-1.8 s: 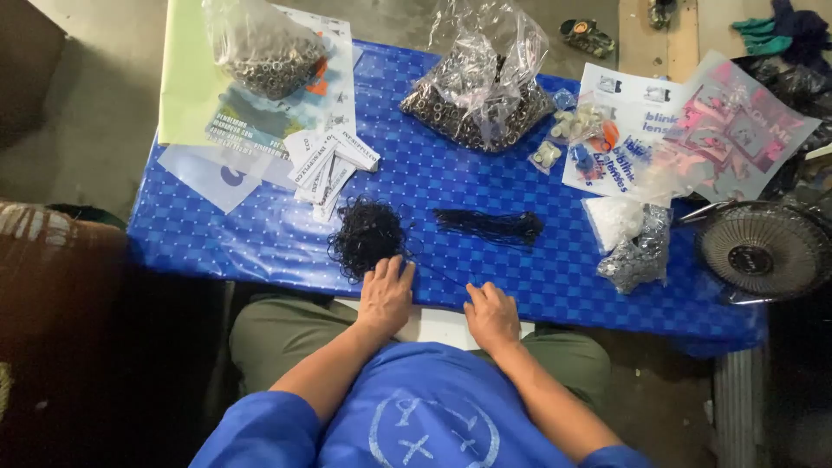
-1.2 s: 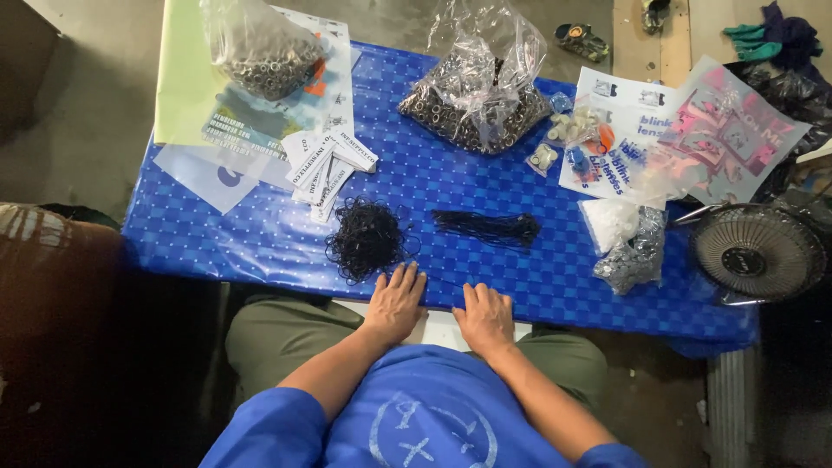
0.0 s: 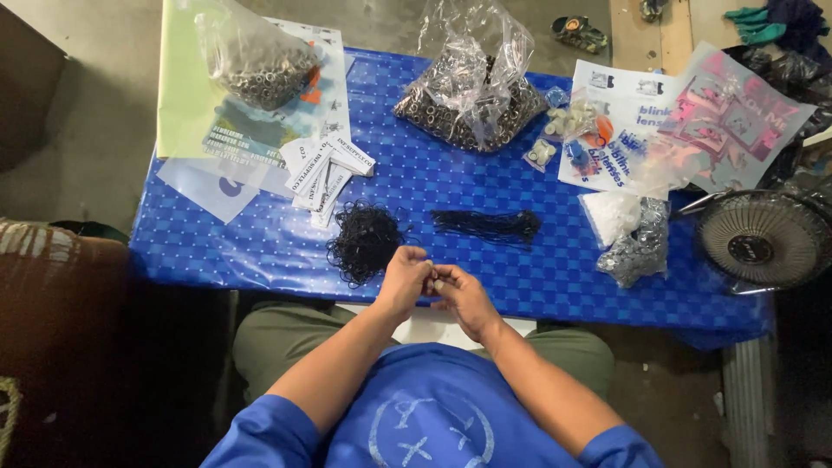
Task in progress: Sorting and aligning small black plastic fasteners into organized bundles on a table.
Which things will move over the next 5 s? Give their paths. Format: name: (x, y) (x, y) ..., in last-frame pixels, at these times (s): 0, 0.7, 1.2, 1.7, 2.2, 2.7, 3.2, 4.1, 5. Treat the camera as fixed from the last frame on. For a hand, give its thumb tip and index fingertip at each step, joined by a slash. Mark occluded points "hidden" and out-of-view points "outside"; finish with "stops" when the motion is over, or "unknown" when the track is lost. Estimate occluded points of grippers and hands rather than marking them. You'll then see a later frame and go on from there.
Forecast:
thin black string fastener: (432, 273) (396, 272) (432, 279) (471, 278) (479, 273) (475, 268) (481, 250) (483, 240) hidden
left hand: (431, 265)/(425, 256) (380, 269)/(384, 263) (407, 270)/(413, 262) (433, 287)/(440, 263) (434, 296)/(434, 266) (434, 293)/(433, 264) (448, 279)/(439, 246) (461, 279)/(455, 247) (362, 252)/(359, 232)
right hand: (436, 285)/(430, 270) (418, 300)/(404, 276) (462, 313)/(452, 293) (513, 311)/(505, 291) (520, 299)/(524, 279) (509, 297)/(518, 279) (515, 281)/(527, 263) (513, 276)/(524, 256) (484, 293)/(499, 269)

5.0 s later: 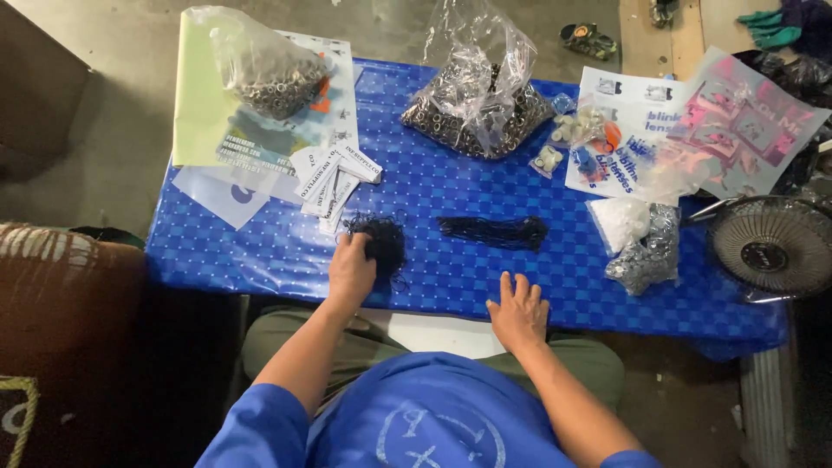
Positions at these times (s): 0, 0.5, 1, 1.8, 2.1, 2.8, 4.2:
tangled clump of black fasteners: (378, 246) (392, 234) (414, 239) (385, 240) (371, 243) (366, 258) (366, 258)
thin black string fastener: hidden hidden hidden (422, 248) (414, 254) (475, 282) (485, 268)
left hand: (369, 261)/(367, 241) (378, 247)/(382, 220) (399, 244)/(402, 217) (376, 249)/(375, 224) (365, 258)/(366, 233) (441, 294)/(447, 262) (460, 300)/(442, 257)
right hand: (491, 302)/(507, 278) (428, 286)/(433, 260) (420, 272)/(412, 262) (419, 271)/(421, 269) (439, 288)/(429, 264) (505, 317)/(504, 297) (522, 302)/(531, 281)

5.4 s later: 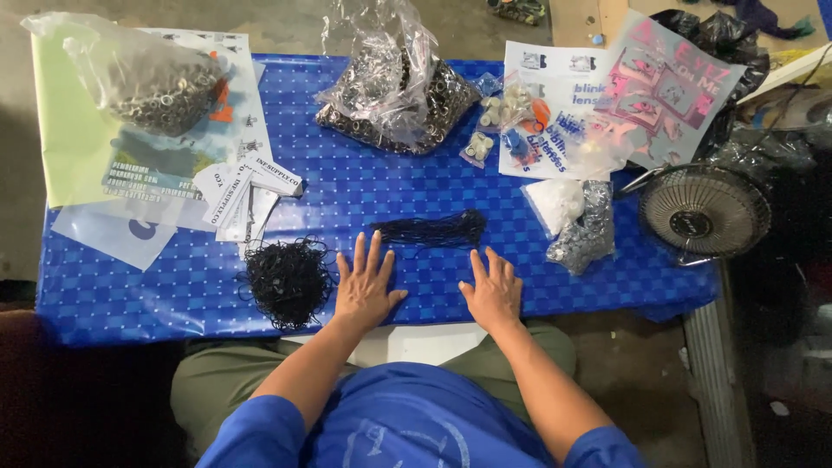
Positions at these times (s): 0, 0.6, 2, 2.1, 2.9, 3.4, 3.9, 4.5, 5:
thin black string fastener: hidden hidden hidden hidden (362, 275) (398, 274) (404, 277) (422, 266) (426, 249)
left hand: (406, 293)/(390, 253) (404, 294)/(384, 255) (312, 304)/(292, 262) (307, 303)/(290, 261) (294, 279)/(281, 244) (377, 313)/(359, 273) (380, 308)/(358, 270) (408, 309)/(377, 265) (412, 296)/(384, 250)
right hand: (462, 282)/(475, 254) (462, 281)/(476, 252) (438, 288)/(452, 262) (428, 293)/(440, 265) (395, 311)/(385, 284) (443, 309)/(439, 283) (448, 309)/(447, 284) (459, 296)/(469, 269) (462, 280)/(476, 253)

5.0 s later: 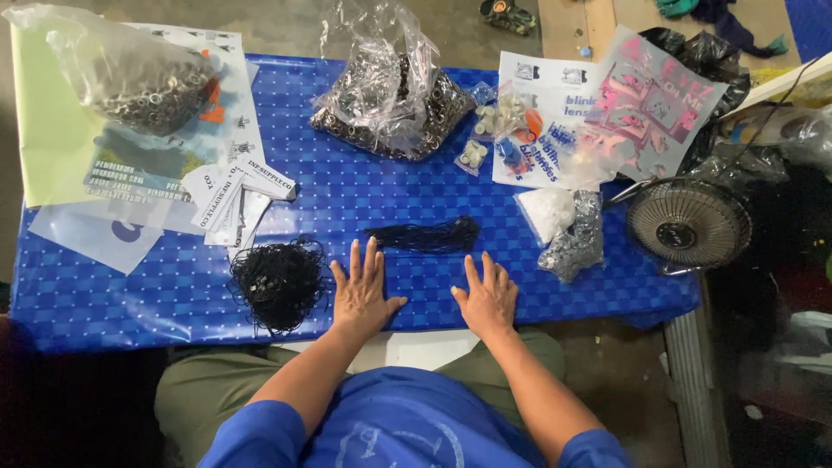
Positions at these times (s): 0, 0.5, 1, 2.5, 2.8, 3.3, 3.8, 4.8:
thin black string fastener: hidden hidden hidden (334, 287) (344, 279) (372, 276) (384, 279) (420, 259)
left hand: (405, 302)/(378, 256) (407, 296)/(379, 251) (401, 288)/(380, 250) (305, 294)/(285, 262) (287, 295)/(286, 263) (283, 297)/(286, 263) (361, 304)/(346, 269) (401, 295)/(384, 265)
right hand: (455, 287)/(469, 259) (454, 289)/(468, 261) (454, 286)/(469, 259) (362, 325)/(347, 294) (367, 308)/(364, 284) (412, 307)/(410, 294) (426, 315)/(420, 294) (462, 290)/(469, 265)

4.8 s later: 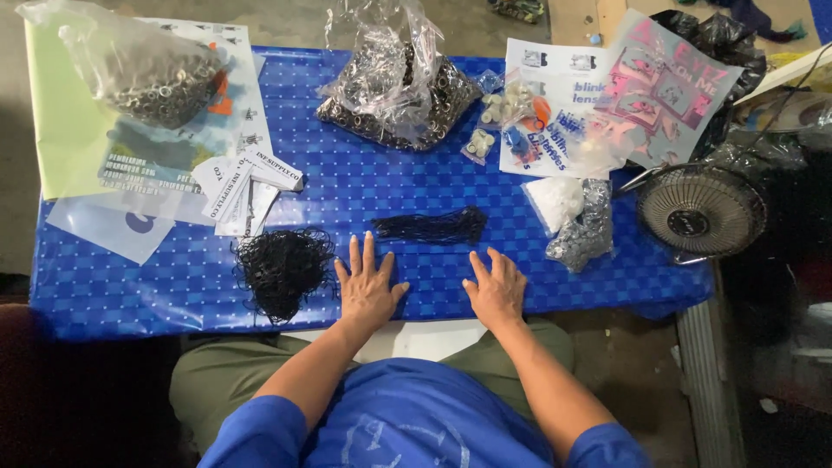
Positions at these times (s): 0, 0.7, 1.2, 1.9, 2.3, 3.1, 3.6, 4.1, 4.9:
tangled clump of black fasteners: (283, 270) (283, 270) (283, 270) (283, 270) (289, 258) (274, 261) (291, 274) (280, 254) (310, 257)
left hand: (406, 285)/(389, 256) (398, 285)/(378, 252) (408, 299)/(396, 260) (388, 294)/(387, 260) (291, 283)/(288, 254) (278, 261)/(274, 222) (285, 275)/(287, 236) (274, 252)/(269, 231) (342, 279)/(326, 241)
right hand: (467, 280)/(474, 256) (465, 283)/(478, 252) (454, 278)/(465, 254) (450, 282)/(459, 255) (441, 284)/(455, 255) (426, 292)/(449, 262) (334, 280)/(338, 250) (365, 277)/(360, 279) (348, 268)/(339, 265)

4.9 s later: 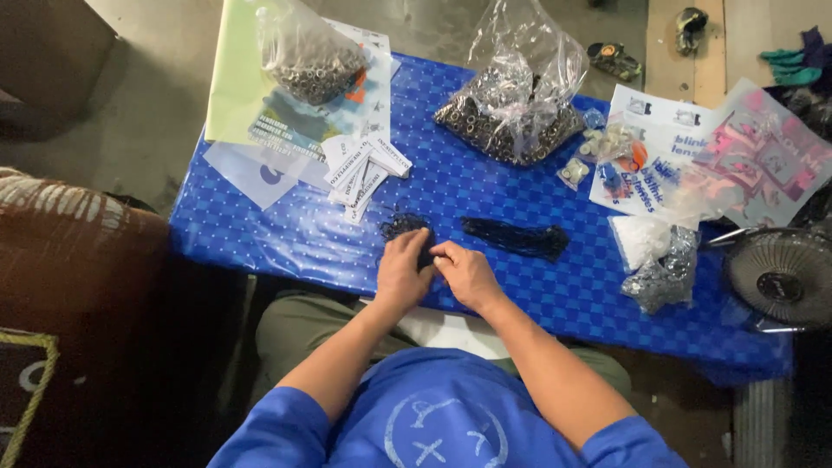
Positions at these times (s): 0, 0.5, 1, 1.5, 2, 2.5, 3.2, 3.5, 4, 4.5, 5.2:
thin black string fastener: (433, 256) (434, 229) (445, 232) (484, 277) (498, 282) (504, 278) (509, 260) (511, 256) (512, 256) hidden hidden
left hand: (429, 269)/(425, 231) (425, 231)/(429, 232) (418, 241)/(418, 240) (447, 274)/(444, 274) (462, 276)/(456, 277) (453, 287)/(457, 261) (489, 290)/(472, 251) (492, 286)/(474, 246) (490, 284)/(473, 243) (408, 280)/(404, 240) (412, 251)/(415, 222)
right hand: (440, 259)/(432, 254) (443, 226)/(444, 228) (478, 228)/(482, 233) (519, 288)/(519, 286) (537, 291)/(536, 288) (547, 307)/(549, 289) (536, 294)/(548, 276) (533, 290)/(548, 271) (533, 292)/(551, 269) (506, 305)/(519, 280) (425, 274)/(435, 253)

